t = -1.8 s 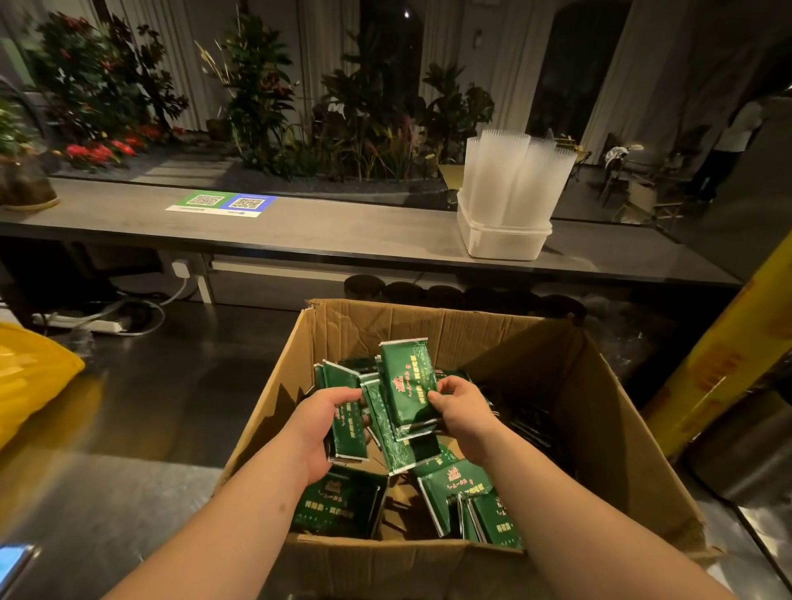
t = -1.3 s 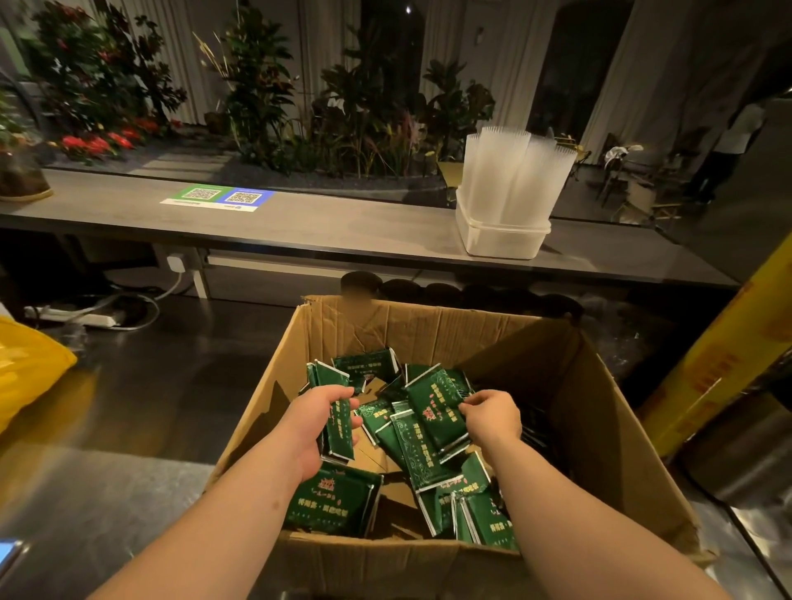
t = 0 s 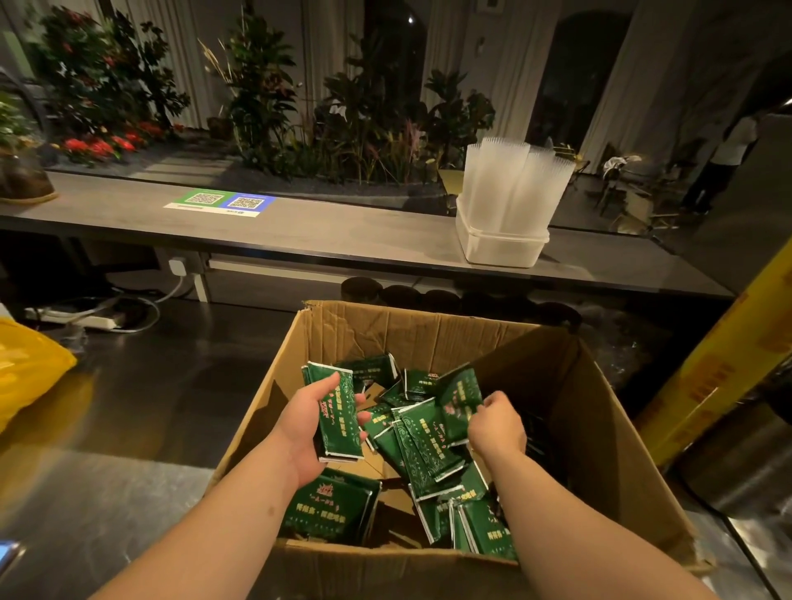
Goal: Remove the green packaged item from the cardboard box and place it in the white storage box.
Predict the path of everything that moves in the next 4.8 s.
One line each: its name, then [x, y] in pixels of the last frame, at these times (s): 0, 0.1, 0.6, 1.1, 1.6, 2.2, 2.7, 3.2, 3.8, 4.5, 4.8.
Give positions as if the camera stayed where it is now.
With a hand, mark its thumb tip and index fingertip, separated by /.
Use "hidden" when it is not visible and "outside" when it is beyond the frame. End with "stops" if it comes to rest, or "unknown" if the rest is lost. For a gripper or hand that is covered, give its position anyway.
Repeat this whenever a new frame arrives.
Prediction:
stack of green packets: [337, 411] [336, 411] [334, 404] [336, 409] [341, 429] [344, 420] [338, 421] [344, 432] [332, 407] [343, 416] [314, 396]
green packet with gold lettering: [458, 400] [451, 383] [337, 399] hidden hidden hidden hidden hidden hidden hidden hidden
left hand: [341, 376]/[361, 392] [339, 372]/[359, 389] [342, 398]/[364, 387] [331, 358]/[363, 392] [362, 377]/[390, 405] [347, 375]/[374, 398] [348, 377]/[370, 403] [363, 393]/[383, 413] [330, 372]/[354, 387] [354, 385]/[377, 392] [326, 372]/[337, 375]
right hand: [484, 410]/[482, 408] [475, 392]/[470, 393] [419, 393]/[434, 405] [464, 429]/[466, 425] [361, 399]/[361, 383] [429, 458]/[455, 453] [453, 384]/[448, 382] [355, 382]/[358, 344] [438, 405]/[444, 392] [350, 372]/[356, 365] [357, 458]/[370, 454]

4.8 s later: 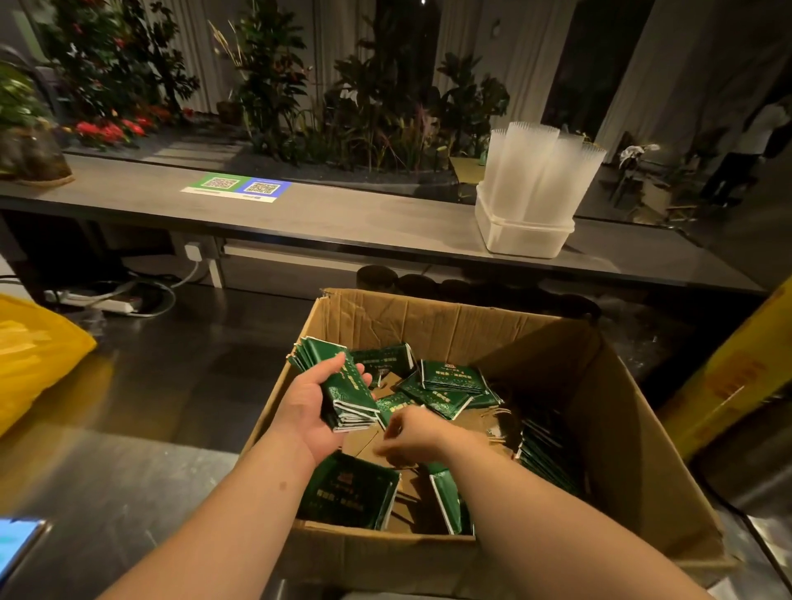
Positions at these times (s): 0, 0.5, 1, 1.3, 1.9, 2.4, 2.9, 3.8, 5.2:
stack of green packets: [335, 385] [331, 386] [331, 385] [332, 387] [362, 400] [340, 381] [341, 382] [362, 393] [391, 405]
green packet with gold lettering: [349, 492] [367, 467] [434, 442] [441, 449] [421, 411] hidden hidden hidden hidden
left hand: [348, 360]/[358, 364] [335, 353]/[353, 360] [334, 353]/[354, 361] [337, 355]/[357, 363] [384, 380]/[396, 391] [346, 353]/[366, 355] [342, 349]/[364, 358] [360, 358]/[383, 368] [409, 397]/[428, 390]
right hand: [376, 447]/[388, 443] [386, 442]/[385, 436] [448, 422]/[452, 403] [445, 450]/[463, 433] [429, 377]/[430, 371] [425, 371]/[441, 383] [451, 418]/[460, 415] [415, 358]/[422, 368] [401, 356]/[402, 367]

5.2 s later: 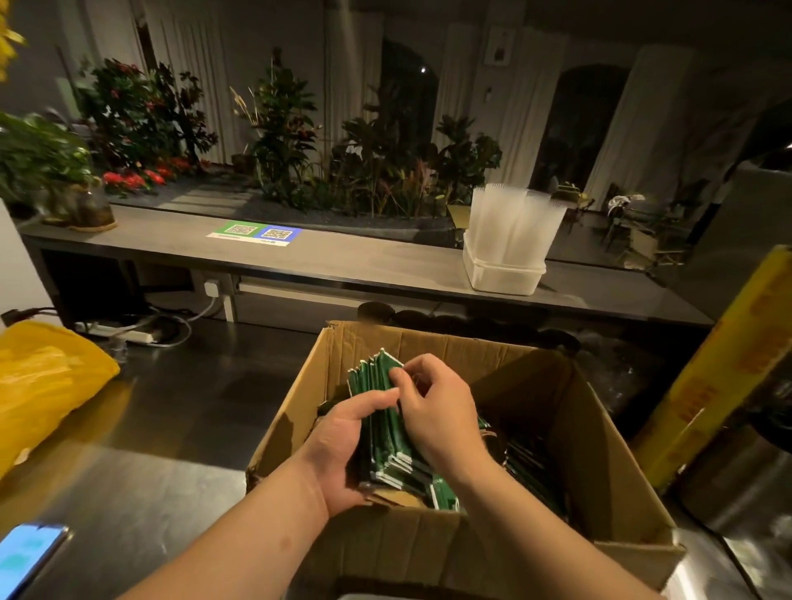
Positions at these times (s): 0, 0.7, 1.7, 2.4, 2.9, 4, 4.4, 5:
stack of green packets: [386, 423] outside outside outside outside hidden hidden hidden
stack of green packets: hidden [412, 454] [412, 454] [412, 454] [412, 454] [414, 434] [398, 422] [385, 413]
left hand: [397, 398]/[414, 398] outside outside [405, 516]/[407, 511] [397, 440]/[391, 428] [414, 443]/[401, 444] [398, 410]/[407, 416] [370, 412]/[375, 408]
right hand: [391, 368]/[393, 377] outside outside [411, 506]/[406, 507] [466, 473]/[458, 460] [440, 463]/[432, 455] [437, 430]/[435, 417] [425, 416]/[427, 413]

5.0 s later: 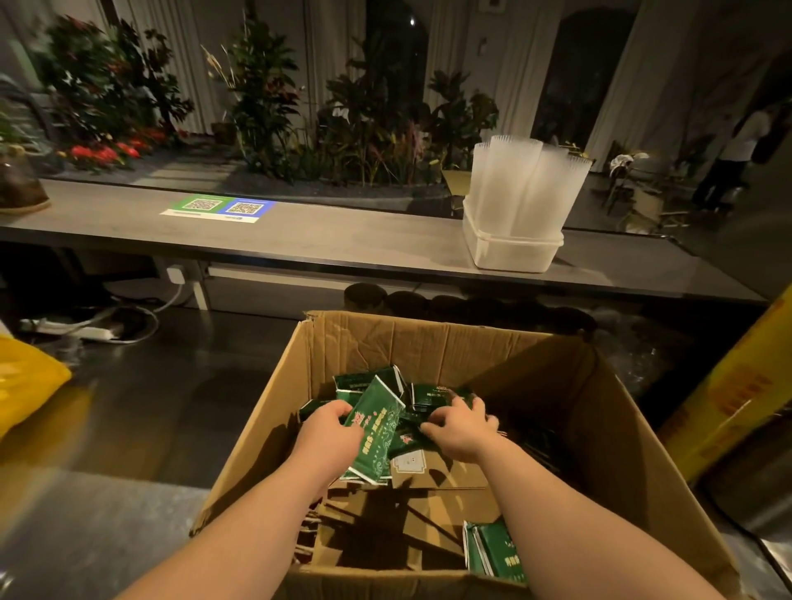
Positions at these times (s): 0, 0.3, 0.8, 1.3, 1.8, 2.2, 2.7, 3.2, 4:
stack of green packets: [372, 430] [366, 430] [364, 431] [366, 432] [376, 442] [361, 429] [353, 426] [362, 423] [346, 416]
left hand: [357, 425]/[362, 419] [345, 424]/[342, 384] [354, 425]/[363, 408] [349, 426]/[364, 405] [374, 429]/[369, 412] [349, 413]/[340, 371] [342, 410]/[355, 390] [358, 390]/[364, 386] [329, 401]/[342, 375]
right hand: [423, 420]/[425, 414] [434, 429]/[440, 407] [448, 425]/[482, 409] [469, 404]/[474, 394] [409, 399]/[409, 402] [423, 453]/[437, 403] [441, 442]/[489, 420] [419, 402]/[416, 398] [440, 448]/[443, 423]

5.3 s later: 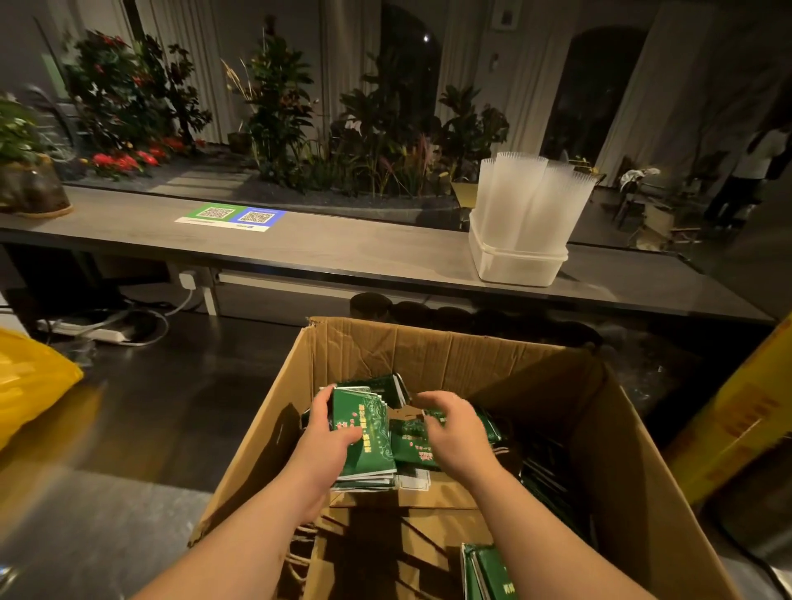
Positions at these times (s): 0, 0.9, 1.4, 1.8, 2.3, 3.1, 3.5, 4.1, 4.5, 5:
stack of green packets: [363, 437] [363, 429] [360, 429] [359, 434] [369, 440] [344, 414] [349, 418] [363, 419] [396, 432] outside
left hand: [355, 430]/[342, 385] [358, 399]/[360, 392] [353, 423]/[336, 372] [352, 428]/[332, 375] [362, 432]/[342, 377] [336, 402]/[301, 362] [343, 405]/[308, 360] [359, 413]/[345, 386] [374, 385]/[371, 365] outside/[426, 537]
right hand: [427, 414]/[416, 389] [394, 422]/[399, 422] [461, 468]/[447, 426] [435, 476]/[430, 434] [420, 401]/[412, 402] [404, 467]/[406, 446] [393, 471]/[400, 441] [419, 395]/[408, 401] [409, 413]/[434, 380] outside

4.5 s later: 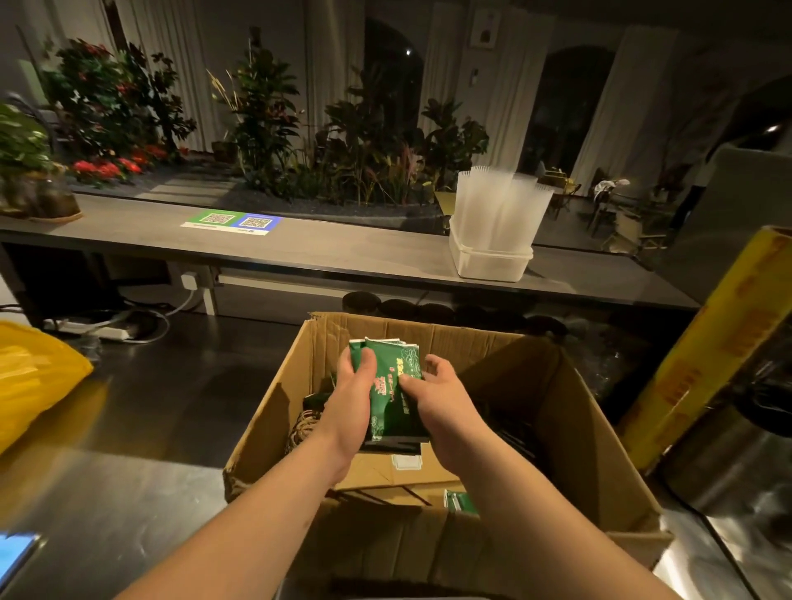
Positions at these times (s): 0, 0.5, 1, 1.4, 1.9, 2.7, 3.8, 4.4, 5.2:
stack of green packets: [390, 393] [443, 592] outside outside outside outside hidden hidden hidden
small bunch of green packets: [371, 379] [371, 379] [371, 379] [371, 379] [371, 379] [371, 379] [359, 375] [374, 339] [379, 414]
left hand: [372, 353]/[368, 341] [448, 548]/[415, 463] outside/[395, 575] outside/[388, 595] outside outside [311, 368]/[324, 359] [345, 370]/[334, 353] [368, 406]/[377, 392]
right hand: [400, 376]/[420, 353] [448, 593]/[431, 578] outside outside outside outside [342, 398]/[346, 356] [383, 346]/[386, 335] [400, 409]/[402, 405]

